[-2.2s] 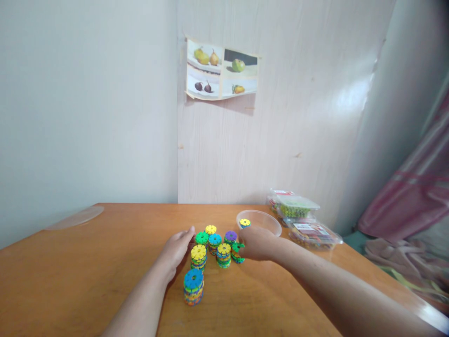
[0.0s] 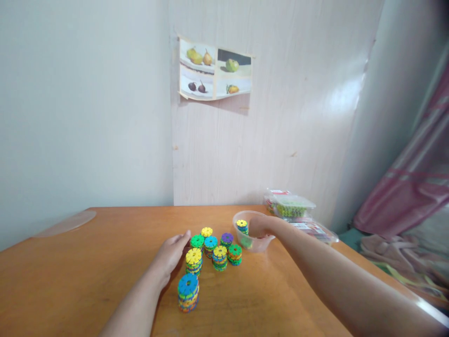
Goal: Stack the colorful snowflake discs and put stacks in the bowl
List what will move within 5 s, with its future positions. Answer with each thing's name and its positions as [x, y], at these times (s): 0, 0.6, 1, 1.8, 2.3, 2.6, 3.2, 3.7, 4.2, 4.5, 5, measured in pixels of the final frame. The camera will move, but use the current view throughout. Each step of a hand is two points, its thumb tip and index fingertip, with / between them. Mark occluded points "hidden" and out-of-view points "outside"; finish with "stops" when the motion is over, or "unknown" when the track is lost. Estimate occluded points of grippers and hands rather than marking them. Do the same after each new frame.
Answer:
green snowflake disc: [235, 250] [235, 250] [235, 249] [247, 228] [246, 239] [246, 239] [246, 239] [246, 239] [246, 239] hidden hidden
orange snowflake disc: hidden hidden hidden [235, 250] [235, 250] [235, 250] [234, 250] [235, 245] [247, 228] [246, 238] hidden

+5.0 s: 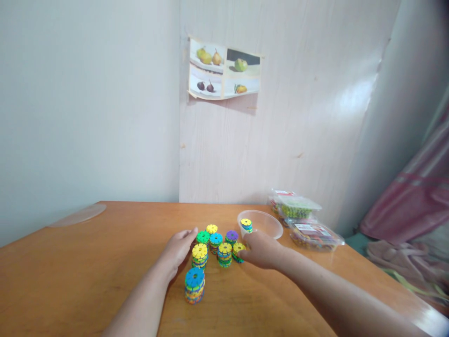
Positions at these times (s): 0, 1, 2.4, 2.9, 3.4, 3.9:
yellow snowflake disc: [239, 247] [250, 236] hidden hidden hidden hidden
green snowflake disc: hidden [239, 249] [248, 230] [250, 238] stops
right hand: [241, 253]/[248, 250] [253, 228]/[258, 225] [251, 237]/[252, 230] [256, 229]/[258, 230] [257, 236]/[257, 241] [270, 226]/[274, 235]

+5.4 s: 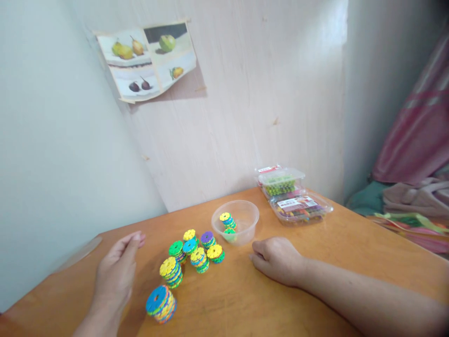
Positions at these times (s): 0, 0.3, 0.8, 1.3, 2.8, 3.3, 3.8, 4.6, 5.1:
purple snowflake disc: [207, 237] [207, 237] [206, 236] [205, 236] [224, 216] [232, 232] stops
left hand: [140, 235]/[142, 234] [182, 239]/[182, 231] [209, 244]/[207, 233] [206, 244]/[208, 235] [226, 221]/[227, 215] [228, 225]/[227, 227] [229, 230]/[239, 238] [229, 232]/[237, 240] [206, 222]/[207, 224]
right hand: [256, 256]/[263, 263] [256, 257]/[264, 263] [256, 256]/[264, 263] [258, 244]/[264, 252] [260, 237]/[262, 243] [260, 237]/[262, 243] [260, 237]/[262, 243] [260, 237]/[262, 243] [261, 237]/[260, 239]

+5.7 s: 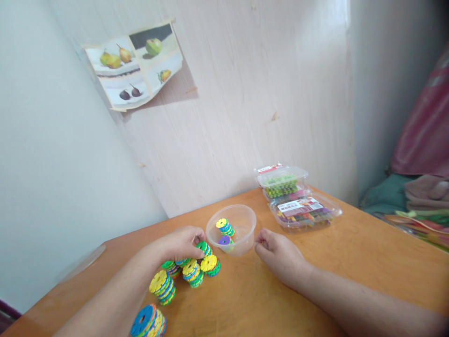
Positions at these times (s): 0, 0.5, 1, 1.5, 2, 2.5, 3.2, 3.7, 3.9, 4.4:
green snowflake disc: [201, 246] [208, 220] [222, 235] [226, 240] stops
yellow snowflake disc: hidden [201, 248] [201, 248] [201, 248] [201, 248] [201, 248] [201, 248] [202, 246] [200, 245] [219, 222]
left hand: [201, 257]/[206, 248] [212, 229]/[212, 221] [228, 242]/[224, 235] [196, 231]/[198, 232] [222, 233]/[233, 240] [225, 240]/[232, 248] [195, 233]/[198, 233] [200, 255]/[206, 248] [198, 252]/[202, 245] [221, 230]/[220, 222]

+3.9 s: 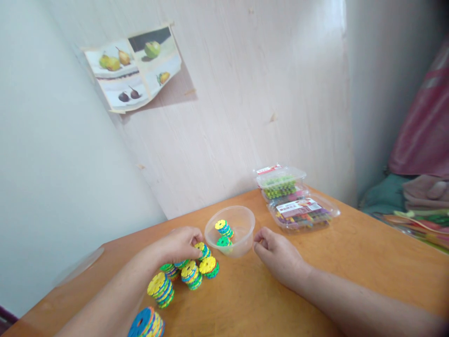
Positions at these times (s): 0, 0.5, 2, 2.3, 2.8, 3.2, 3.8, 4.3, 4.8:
yellow snowflake disc: [199, 247] [218, 224] [223, 241] stops
left hand: [197, 254]/[201, 247] [219, 231]/[219, 224] [220, 235]/[230, 241] [221, 235]/[233, 240] [220, 236]/[231, 239] [221, 235]/[227, 240] [197, 238]/[199, 240] [199, 259]/[203, 249] [195, 252]/[201, 244]
right hand: [258, 246]/[258, 248] [258, 246]/[258, 249] [258, 246]/[259, 250] [258, 246]/[259, 250] [258, 246]/[258, 250] [258, 247]/[259, 251] [259, 247]/[259, 251] [261, 242]/[259, 236] [255, 246]/[242, 232]

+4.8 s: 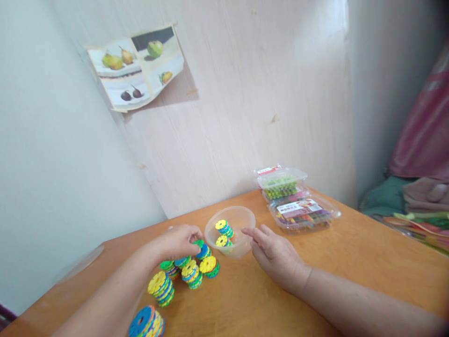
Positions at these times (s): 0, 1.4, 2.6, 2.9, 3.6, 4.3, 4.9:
green snowflake disc: [199, 243] [223, 244] [222, 244] [222, 244] [222, 244] hidden hidden
blue snowflake disc: [202, 251] [202, 251] [202, 251] [202, 251] [200, 232] [221, 243] [221, 243]
left hand: [196, 251]/[201, 244] [222, 246]/[220, 241] [216, 234]/[217, 235] [198, 246]/[201, 244] [201, 241]/[204, 231] [212, 236]/[213, 232] [201, 259]/[203, 249]
right hand: [256, 246]/[243, 232] [254, 252]/[241, 245] stops

